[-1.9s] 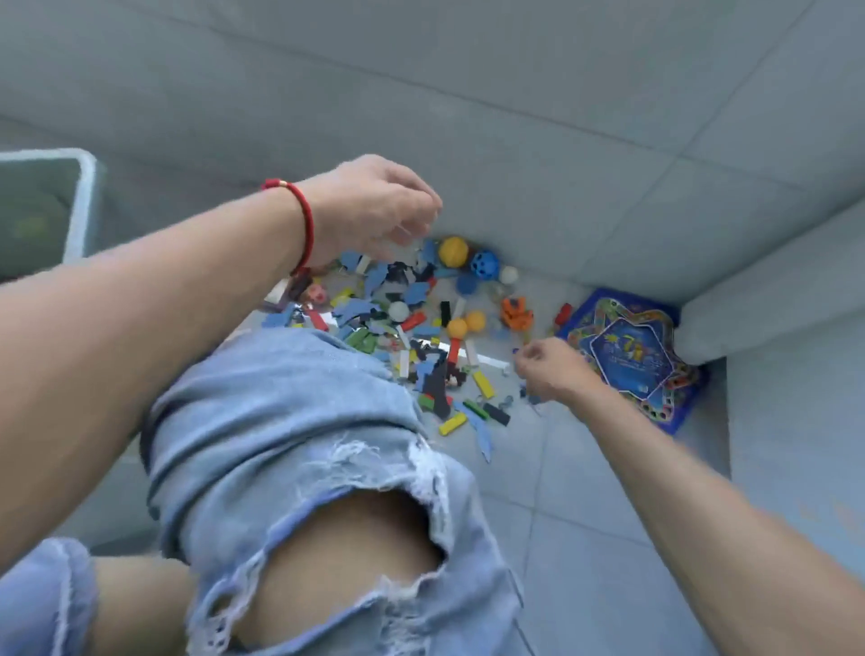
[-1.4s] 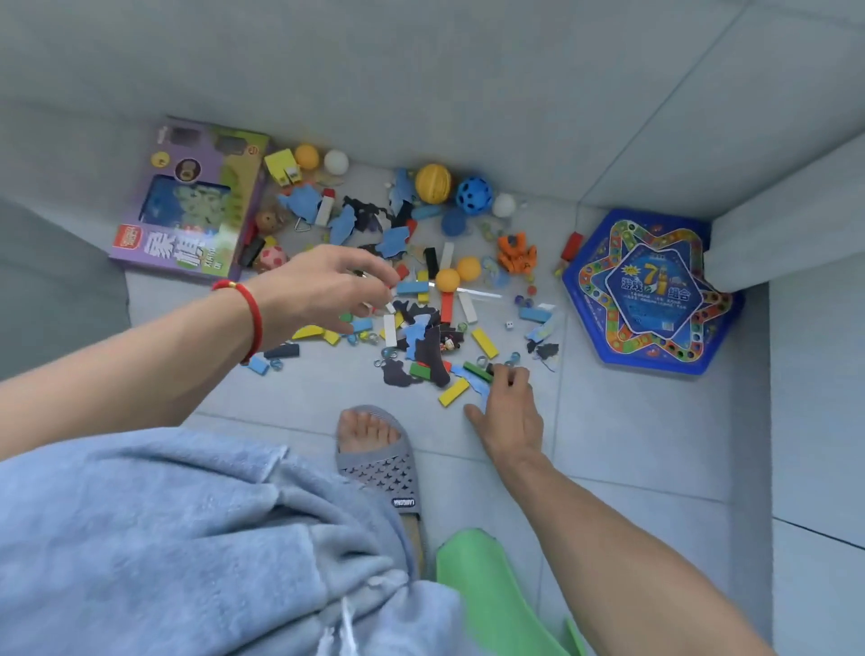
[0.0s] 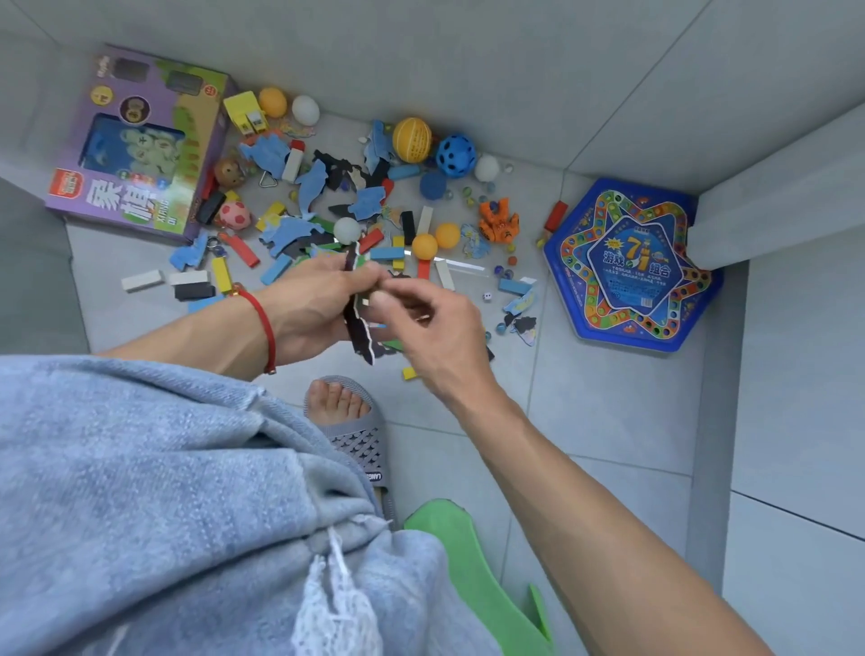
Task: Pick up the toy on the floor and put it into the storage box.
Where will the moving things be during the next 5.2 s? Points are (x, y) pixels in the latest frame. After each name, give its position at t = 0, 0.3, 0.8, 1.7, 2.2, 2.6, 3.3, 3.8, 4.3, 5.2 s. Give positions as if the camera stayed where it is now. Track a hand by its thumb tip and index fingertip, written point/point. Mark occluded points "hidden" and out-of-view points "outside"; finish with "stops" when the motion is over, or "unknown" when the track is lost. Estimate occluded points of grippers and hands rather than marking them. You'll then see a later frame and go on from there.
black and blue dolphin cutout with green block: (357, 308) (357, 322) (350, 322) (325, 315) (331, 318) (320, 320) (228, 293) (244, 291) outside hidden
black block: (477, 345) (477, 345) (477, 345) (477, 345) (448, 325) (447, 333) (485, 346) (451, 356) hidden hidden
left hand: (383, 270)/(396, 284) (384, 287)/(389, 292) (377, 282)/(383, 289) (352, 269)/(359, 276) (349, 268)/(357, 277) (335, 272)/(346, 281) (269, 290)/(277, 301) (279, 290)/(288, 300) outside (191, 95)/(253, 93)
right hand: (383, 296)/(377, 296) (513, 343)/(506, 320) (492, 335)/(486, 326) (483, 325)/(497, 334) (448, 329)/(470, 327) (462, 341)/(465, 335) (490, 356)/(486, 360) (470, 378)/(464, 365) (230, 289)/(253, 316) outside

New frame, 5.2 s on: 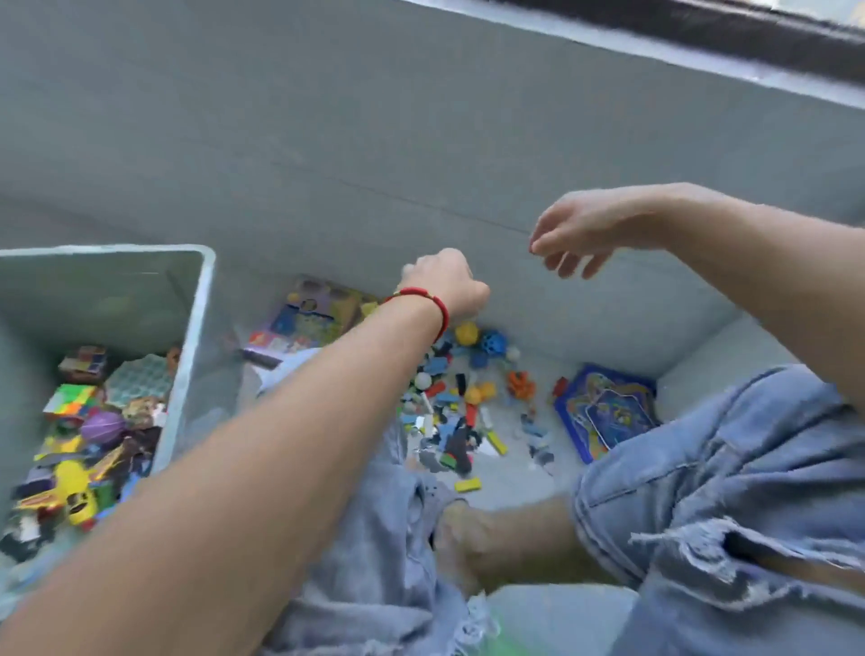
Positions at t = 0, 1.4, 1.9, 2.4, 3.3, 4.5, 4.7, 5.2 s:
small flat animal cutouts: (543, 457) (544, 473) (489, 444) (497, 454) (481, 448) hidden hidden (468, 441)
light blue block: (532, 430) (532, 430) (532, 430) (532, 430) (517, 429) (542, 477) (569, 448) (530, 439)
left hand: (478, 291)/(472, 293) (506, 435)/(507, 443) (492, 428)/(500, 431) (497, 449)/(504, 444) (493, 428)/(485, 439) (489, 434)/(487, 446) (490, 435)/(488, 447) (478, 421)/(476, 431)
right hand: (537, 247)/(538, 256) (536, 474)/(546, 475) (507, 439)/(487, 436) (546, 439)/(551, 433) (518, 433)/(523, 425) (541, 475)/(546, 474) (577, 458)/(574, 443) (525, 441)/(522, 448)

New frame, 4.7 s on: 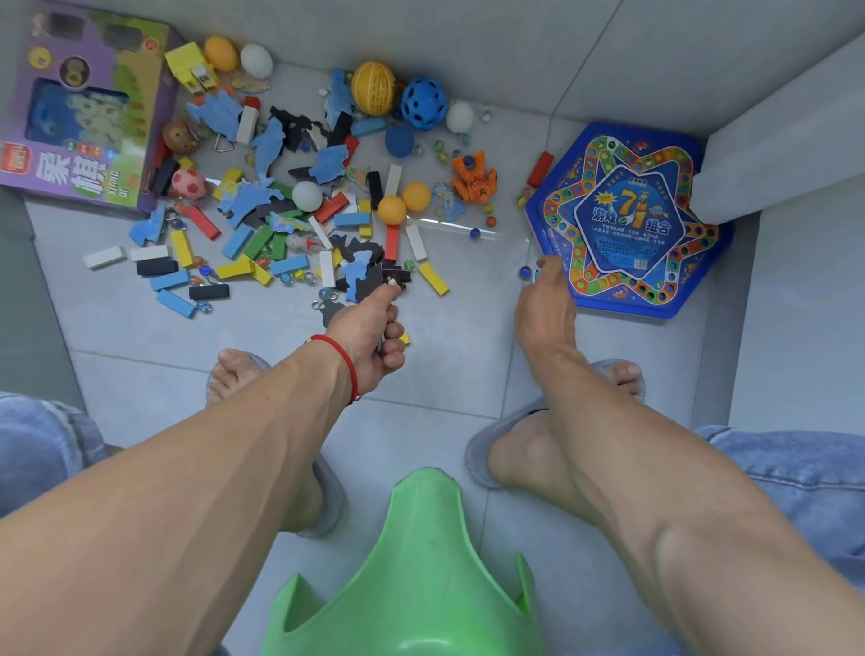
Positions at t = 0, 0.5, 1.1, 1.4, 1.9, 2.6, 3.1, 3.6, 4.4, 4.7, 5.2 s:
small flat animal cutouts: hidden (350, 317) outside hidden hidden hidden hidden hidden hidden hidden hidden
light blue block: (537, 275) (476, 272) outside hidden hidden hidden hidden hidden hidden hidden hidden
long dark cutout with small figure: hidden (384, 291) (384, 291) (384, 291) (384, 291) (376, 271) (353, 308) (286, 338) (242, 371) (252, 365) outside
blue and black animal cutouts: (357, 269) (357, 269) (357, 269) (357, 269) (357, 269) (357, 269) (357, 269) (354, 268) (368, 262) (409, 245) outside
left hand: (400, 289)/(391, 314) (370, 277)/(361, 300) unknown
right hand: (545, 291)/(544, 266) (467, 277)/(463, 286) outside outside (419, 323)/(429, 311) (360, 293)/(381, 250) (333, 305)/(343, 302) (354, 276)/(356, 240) (357, 273)/(371, 247) (387, 253)/(404, 240) outside

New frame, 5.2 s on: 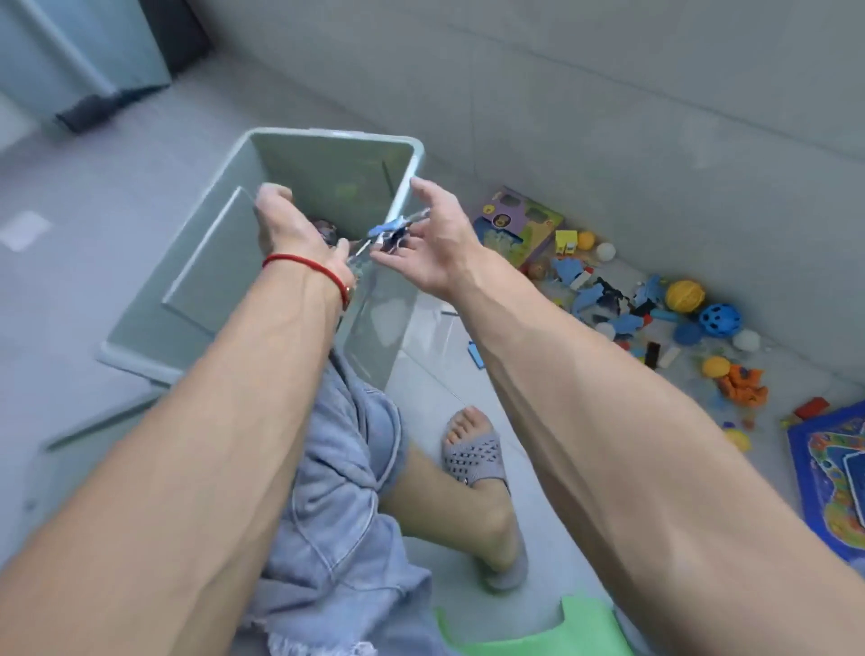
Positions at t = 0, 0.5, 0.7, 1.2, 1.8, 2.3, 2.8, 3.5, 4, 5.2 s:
yellow block: (617, 466) (617, 466) (617, 466) (623, 455) (594, 452) (597, 450) (602, 461) (585, 449) hidden hidden
red block: (621, 436) (621, 436) (621, 436) (627, 446) (604, 450) (606, 446) (611, 457) (594, 441) hidden hidden
yellow block: (677, 437) (677, 437) (677, 437) (677, 437) (677, 437) (680, 432) (734, 431) (706, 461) (419, 274) hidden
orange ping-pong ball: (735, 440) (735, 440) (735, 440) (735, 440) (735, 440) (735, 440) (729, 438) (719, 436) (417, 245) hidden
left hand: (311, 188)/(321, 211) (500, 308)/(508, 306) (558, 399)/(561, 402) (586, 442)/(588, 445) (605, 416)/(632, 432) (611, 429)/(616, 432) (617, 440)/(622, 445) (596, 419)/(610, 425) (328, 229)/(346, 237) (530, 422)/(537, 405)
right hand: (399, 187)/(387, 226) (642, 371)/(632, 377) (664, 474)/(669, 462) (615, 450)/(625, 441) (609, 421)/(608, 422) (687, 455)/(685, 435) (724, 420)/(762, 427) (706, 418)/(699, 421) (410, 226)/(398, 235) (627, 451)/(627, 440)

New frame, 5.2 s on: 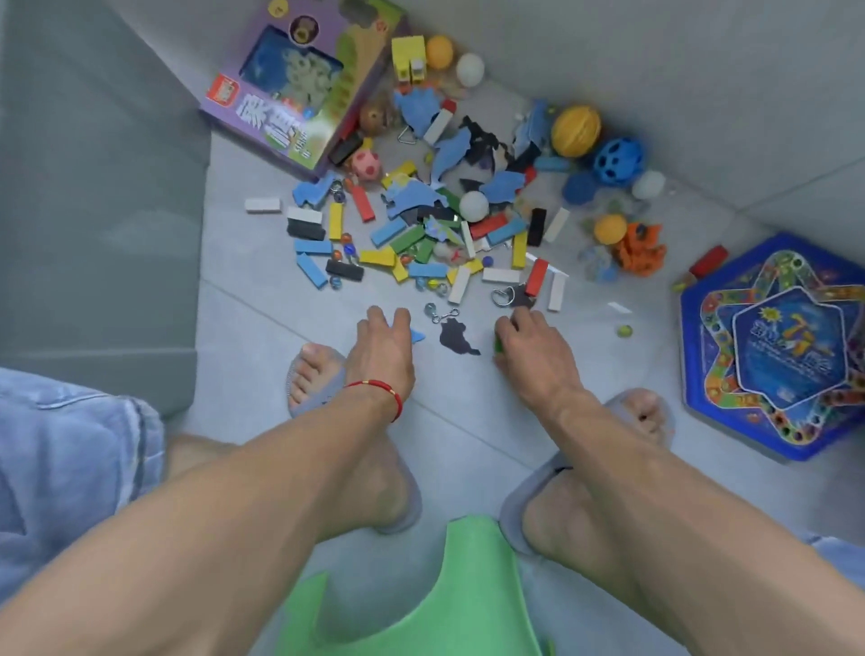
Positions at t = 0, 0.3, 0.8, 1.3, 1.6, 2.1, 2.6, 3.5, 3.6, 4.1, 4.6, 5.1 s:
green block: (500, 345) hidden hidden hidden hidden hidden hidden hidden hidden hidden (566, 407) (127, 338)
white block: (557, 291) (557, 291) (557, 291) (581, 306) (569, 308) (550, 311) (531, 314) (521, 320) (507, 313) (486, 332) (555, 360) (116, 184)
red block: (537, 277) (537, 277) (537, 277) (537, 277) (537, 277) (528, 301) hidden hidden hidden hidden (560, 379) (110, 302)
curved blue cutout: (416, 337) (418, 348) (422, 335) (426, 322) (429, 314) hidden hidden hidden hidden hidden (417, 422) outside
black animal cutout: (457, 337) (457, 337) (457, 337) (457, 337) (457, 337) (457, 337) (462, 330) (461, 325) (461, 331) (417, 334) (429, 390) outside
small black cutout: (523, 296) (523, 296) (523, 296) (523, 296) (523, 296) (523, 296) (511, 317) hidden hidden hidden hidden hidden
metal ring puzzle: (503, 298) (503, 298) (503, 298) (503, 298) (503, 298) (503, 298) (503, 298) (503, 298) (494, 302) (515, 329) (541, 364) (19, 273)
left hand: (391, 353)/(398, 326) (402, 347)/(400, 339) (408, 333)/(404, 326) (437, 307)/(421, 303) (431, 313)/(420, 309) (471, 339)/(439, 307) (469, 340)/(437, 309) (467, 337)/(435, 308) (465, 337)/(434, 317) (426, 343)/(430, 359) (431, 364)/(444, 368) outside
right hand: (511, 356)/(510, 343) (621, 349)/(613, 321) (587, 287)/(582, 291) (576, 302)/(582, 313) (555, 288)/(550, 275) (514, 318)/(537, 288) (529, 325)/(539, 307) (515, 325)/(522, 300) (500, 318)/(505, 289) (502, 342)/(505, 331) (539, 336)/(546, 359) (38, 269)/(10, 244)

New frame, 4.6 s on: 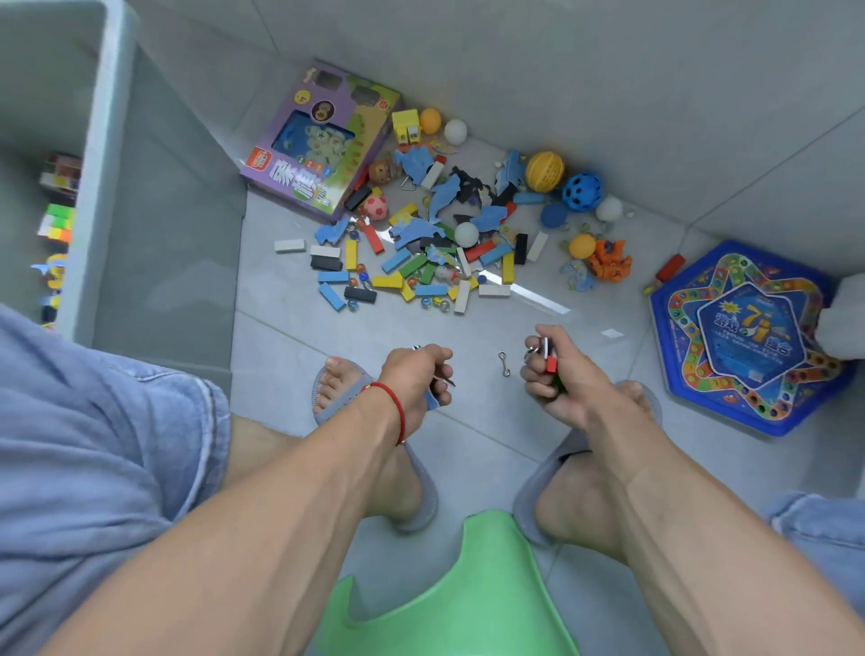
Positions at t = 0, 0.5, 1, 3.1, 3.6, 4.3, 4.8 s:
green block: (557, 383) (250, 290) hidden hidden hidden hidden hidden
white block: (545, 348) (228, 199) hidden hidden hidden hidden hidden
red block: (550, 364) (218, 277) hidden hidden hidden hidden hidden
curved blue cutout: (431, 399) (134, 312) hidden hidden hidden hidden hidden
black animal cutout: (439, 377) (82, 279) hidden hidden hidden hidden hidden
metal ring puzzle: (532, 352) (98, 274) hidden hidden hidden hidden hidden
white block: (289, 245) (289, 245) (289, 245) (289, 245) (300, 255) (315, 269) hidden
red block and dark toy piece: (372, 238) (372, 238) (372, 238) (372, 238) (371, 230) (370, 219) (374, 232)
left hand: (440, 359)/(451, 361) (82, 248)/(55, 254) outside outside (310, 255)/(291, 226) (319, 267)/(308, 258) (329, 266)/(323, 249)
right hand: (529, 329)/(536, 347) (174, 257)/(161, 239) (58, 143)/(101, 192) (281, 149)/(295, 152) (331, 258)/(320, 230) (365, 208)/(361, 210) (357, 231)/(377, 215)

